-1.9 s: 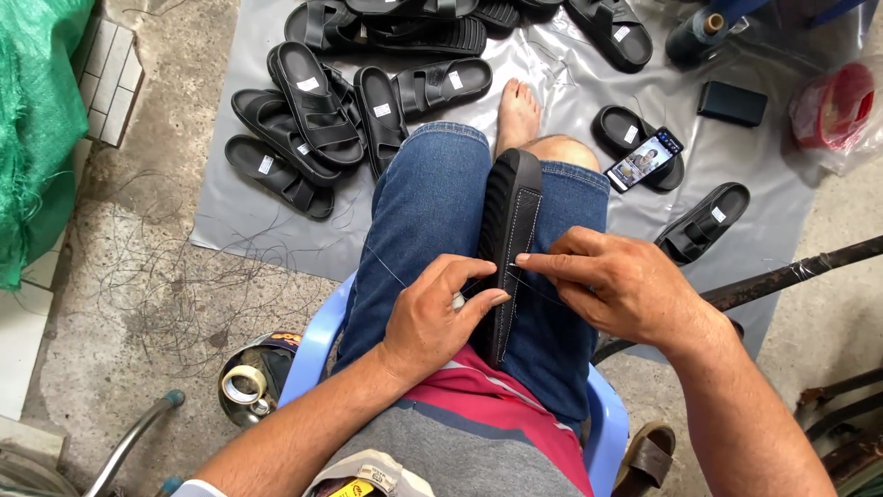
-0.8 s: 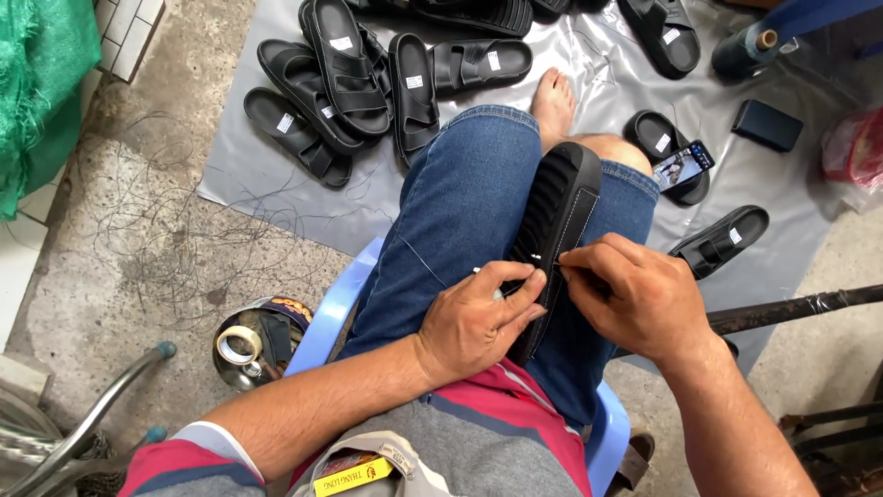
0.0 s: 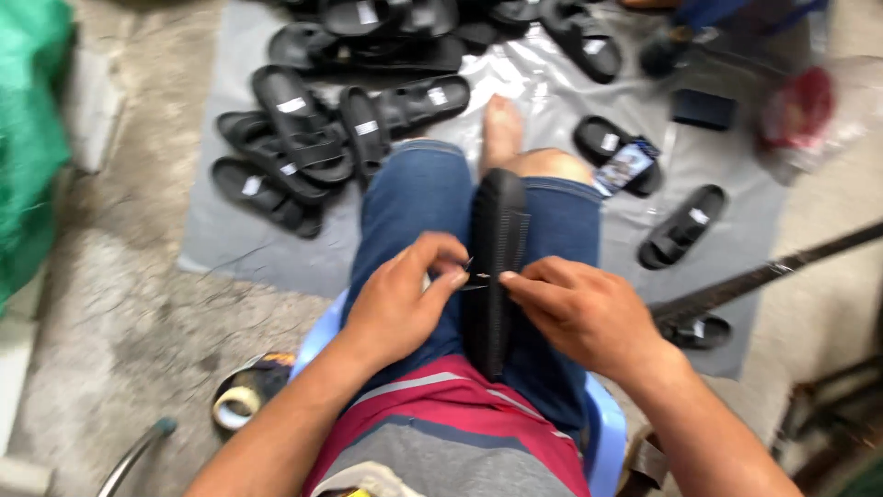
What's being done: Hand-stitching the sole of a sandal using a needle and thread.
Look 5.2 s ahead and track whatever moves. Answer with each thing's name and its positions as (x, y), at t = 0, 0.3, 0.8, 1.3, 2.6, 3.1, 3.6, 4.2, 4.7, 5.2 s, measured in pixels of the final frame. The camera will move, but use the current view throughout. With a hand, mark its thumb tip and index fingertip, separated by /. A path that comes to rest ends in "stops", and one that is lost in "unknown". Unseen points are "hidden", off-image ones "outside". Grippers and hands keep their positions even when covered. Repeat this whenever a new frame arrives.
stitching awl needle: (494, 277) (493, 275) (544, 272) (517, 289) (528, 303) (520, 279) (513, 277) (532, 282) (522, 280) (513, 278)
thin white sewing thread: (469, 283) (474, 281) (532, 289) (503, 284) (518, 315) (513, 307) (441, 268) (482, 282) (433, 281) (540, 325)
left hand: (465, 280)/(469, 260) (467, 296)/(491, 253) (511, 307)/(509, 259) (497, 306)/(500, 306) (507, 337)/(504, 328) (456, 308)/(468, 267) (413, 316)/(440, 328) (469, 294)/(487, 264) (347, 245)/(333, 211) (501, 308)/(505, 232)
right hand: (525, 297)/(504, 283) (518, 295)/(499, 278) (592, 311)/(551, 263) (516, 298)/(523, 306) (536, 310)/(535, 300) (519, 282)/(515, 270) (512, 279)/(509, 267) (514, 280)/(515, 273) (561, 337)/(542, 307) (554, 294)/(521, 278)

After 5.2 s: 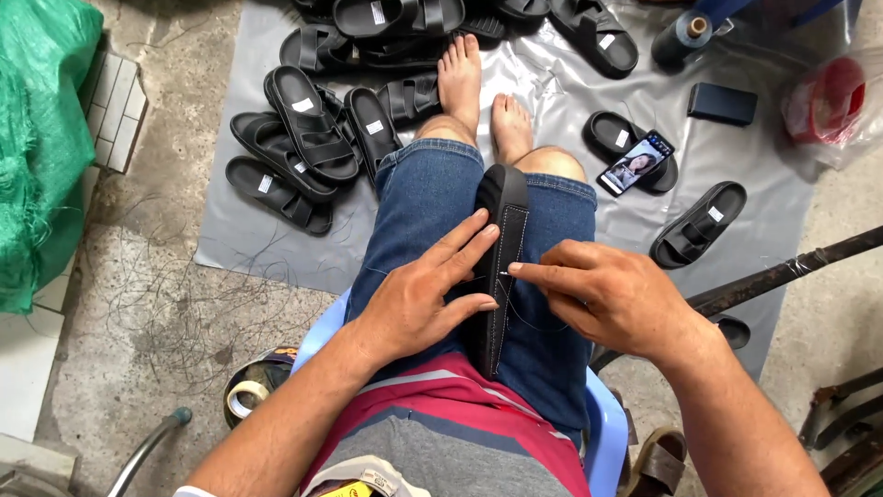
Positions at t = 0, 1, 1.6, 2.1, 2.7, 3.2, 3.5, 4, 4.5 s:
stitching awl needle: (509, 272) (512, 267) (504, 266) (504, 269) (496, 269) (544, 270) (528, 276) (548, 306) (523, 301)
thin white sewing thread: (535, 318) (535, 318) (535, 318) (458, 298) (480, 273) (540, 304) (527, 296) (509, 293) (504, 304)
left hand: (495, 302)/(499, 226) (502, 298)/(500, 224) (496, 295)/(493, 221) (418, 325)/(417, 329) (469, 290)/(492, 255) (512, 302)/(524, 253) (503, 296)/(516, 279) (503, 299)/(502, 303) (494, 326)/(499, 315)
right hand: (550, 289)/(517, 272) (548, 293)/(515, 271) (522, 284)/(513, 271) (520, 285)/(510, 273) (513, 287)/(505, 268) (592, 312)/(556, 270) (562, 312)/(531, 278) (517, 307)/(511, 286) (516, 310)/(531, 309)

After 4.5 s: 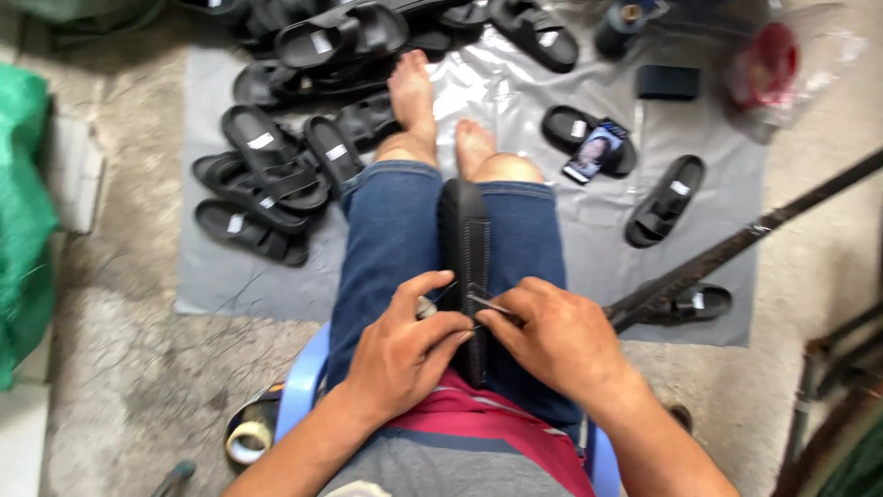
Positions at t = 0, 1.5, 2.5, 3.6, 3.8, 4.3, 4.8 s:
stitching awl needle: (490, 305) (484, 285) (466, 272) stops
thin white sewing thread: (472, 311) (441, 282) (488, 299) (488, 299) (474, 300) (435, 302) (443, 276)
left hand: (462, 335)/(466, 323) (401, 304)/(423, 274) (453, 303)/(438, 246) (460, 291)/(444, 236) (457, 292)/(441, 236) (403, 337)/(412, 334) (435, 294)/(457, 249)
right hand: (484, 315)/(500, 311) (495, 296)/(477, 283) (514, 281)/(470, 267) (492, 272)/(477, 269) (478, 273)/(472, 268) (492, 280)/(476, 274) (490, 282)/(471, 269)

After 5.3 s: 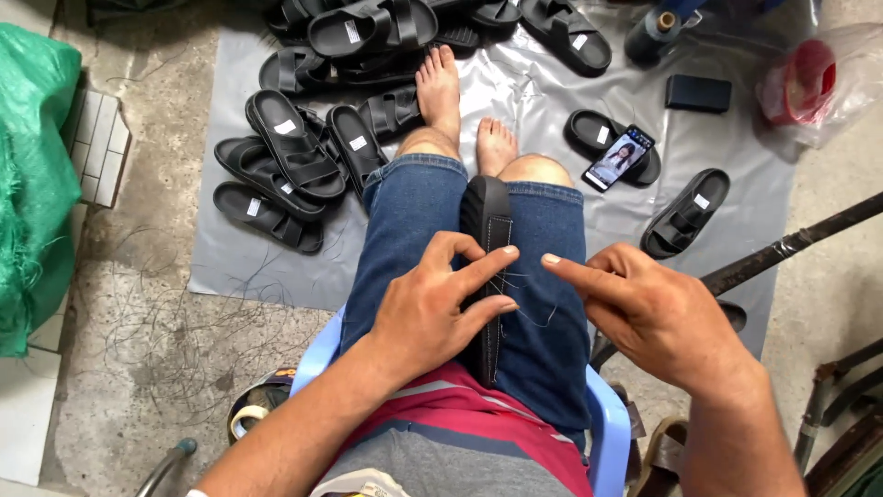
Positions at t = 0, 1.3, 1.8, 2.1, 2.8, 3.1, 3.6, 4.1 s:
stitching awl needle: (539, 265) (669, 262) (523, 270) (524, 271) (496, 276) (490, 268) stops
thin white sewing thread: (524, 295) (522, 283) (475, 284) (475, 277) (440, 281) (461, 278) (461, 278) hidden
left hand: (506, 303)/(508, 249) (473, 312)/(482, 303) (446, 336)/(459, 340) (473, 337)/(469, 266) (381, 253)/(369, 209) (475, 295)/(473, 225) (477, 293)/(474, 220) (483, 295)/(480, 225)
right hand: (589, 304)/(550, 258) (621, 248)/(621, 237) (509, 259)/(505, 254) (508, 266)/(505, 257) (537, 287)/(515, 267) (536, 282)/(501, 266) (539, 282)/(501, 264) (524, 276)/(496, 261)

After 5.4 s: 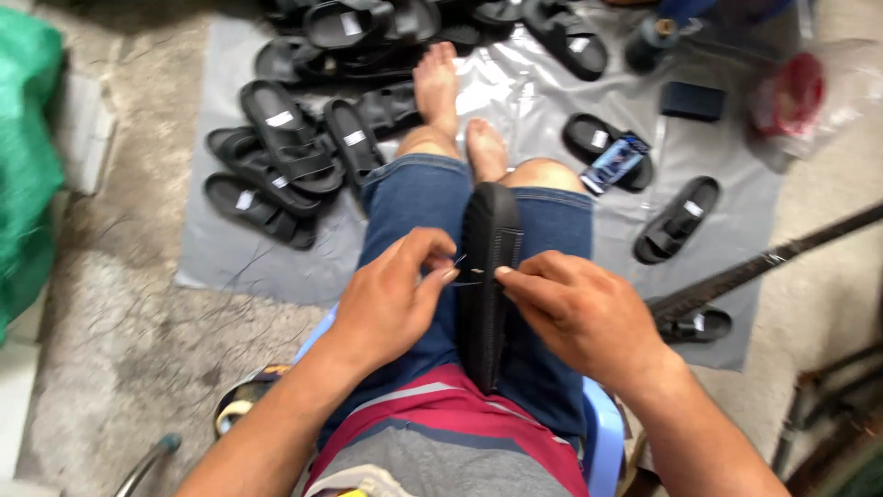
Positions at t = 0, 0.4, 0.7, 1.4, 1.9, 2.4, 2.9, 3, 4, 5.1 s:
stitching awl needle: (490, 272) (487, 266) (485, 267) (544, 288) (515, 281) (674, 251) (518, 270) (522, 266) (498, 263) (490, 261)
thin white sewing thread: (464, 276) (468, 275) (469, 272) (531, 282) (503, 286) (518, 276) (498, 277) (495, 276) (471, 271) (467, 269)
left hand: (456, 277)/(460, 255) (449, 295)/(488, 221) (462, 290)/(497, 226) (508, 289)/(513, 274) (486, 314)/(492, 306) (463, 307)/(477, 282) (446, 352)/(472, 364) (431, 359)/(468, 368) (445, 278)/(448, 219) (482, 290)/(479, 221)
right hand: (515, 290)/(499, 278) (515, 286)/(497, 269) (512, 289)/(493, 270) (568, 314)/(548, 245) (521, 292)/(522, 285) (629, 247)/(640, 229) (501, 262)/(500, 256) (504, 261)/(500, 253) (546, 284)/(506, 262) (528, 272)/(497, 258)

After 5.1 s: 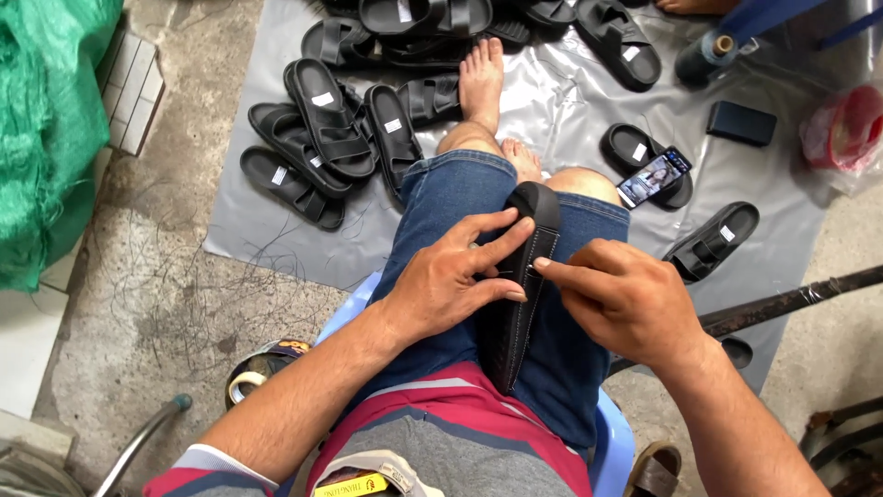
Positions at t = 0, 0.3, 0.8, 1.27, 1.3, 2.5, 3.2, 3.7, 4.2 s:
black sandal with white stitching: (519, 284) (518, 282) (519, 287) (530, 289) (527, 288) (539, 289) (531, 290) (530, 291) (524, 290)
stitching awl needle: (533, 266) (533, 262) (526, 265) (533, 267) (533, 267) (587, 296) (553, 288) (658, 313) (574, 281)
thin white sewing thread: (511, 272) (510, 271) (488, 289) (513, 266) (510, 265) (558, 278) (550, 280) (558, 303) (547, 289)
left hand: (522, 294)/(528, 225) (531, 291)/(533, 214) (448, 307)/(446, 311) (491, 264)/(494, 257) (491, 263)/(492, 253) (539, 290)/(550, 276) (530, 317)/(538, 306) (526, 317)/(533, 306) (487, 287)/(501, 263)
right hand: (569, 281)/(541, 264) (552, 275)/(547, 267) (553, 288)/(537, 268) (558, 292)/(543, 268) (556, 291)/(543, 267) (560, 299)/(570, 261) (558, 294)/(567, 278) (629, 316)/(627, 322) (561, 274)/(560, 266)

